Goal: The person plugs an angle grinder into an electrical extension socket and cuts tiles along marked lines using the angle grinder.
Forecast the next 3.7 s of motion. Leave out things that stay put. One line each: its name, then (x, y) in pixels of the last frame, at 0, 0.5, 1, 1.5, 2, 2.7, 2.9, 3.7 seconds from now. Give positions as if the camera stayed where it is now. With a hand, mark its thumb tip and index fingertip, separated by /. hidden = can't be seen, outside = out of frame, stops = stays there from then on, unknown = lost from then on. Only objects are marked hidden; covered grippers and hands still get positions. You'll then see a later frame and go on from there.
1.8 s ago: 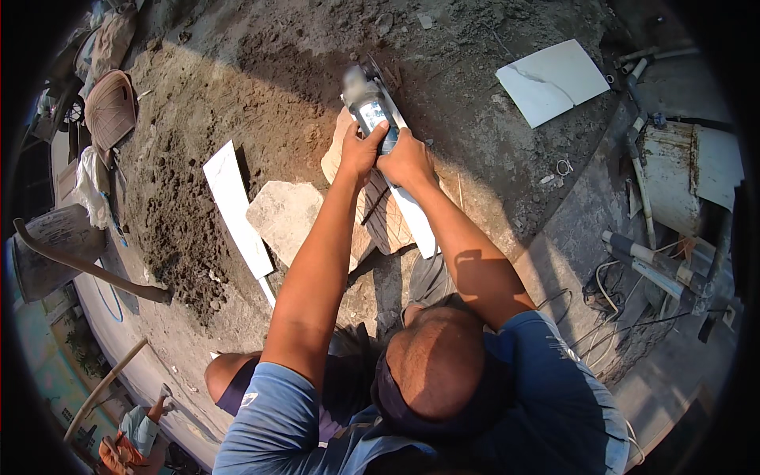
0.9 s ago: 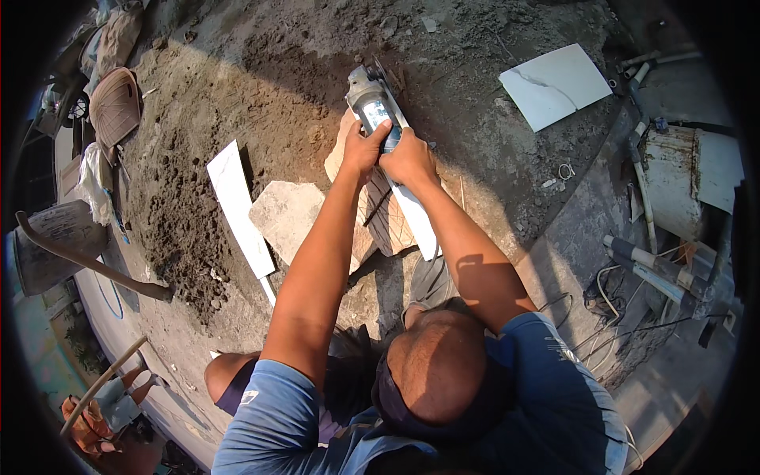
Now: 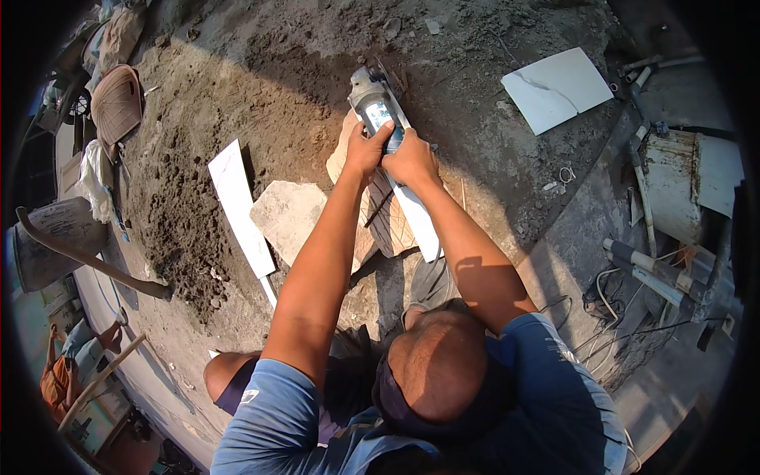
blue and grey angle grinder: (375, 108) (375, 108) (372, 102) (371, 102) (374, 102) (378, 116) (378, 112) (413, 124)
left hand: (391, 121)/(379, 120) (391, 120)/(379, 119) (389, 115)/(377, 113) (387, 113)/(376, 113) (389, 116)/(376, 113) (395, 129)/(382, 127) (394, 126)/(382, 126) (433, 144)/(412, 123)
right hand: (389, 159)/(406, 141) (389, 157)/(407, 139) (386, 151)/(404, 133) (385, 151)/(404, 132) (387, 153)/(404, 134) (392, 165)/(409, 148) (391, 163)/(408, 146) (422, 173)/(433, 147)

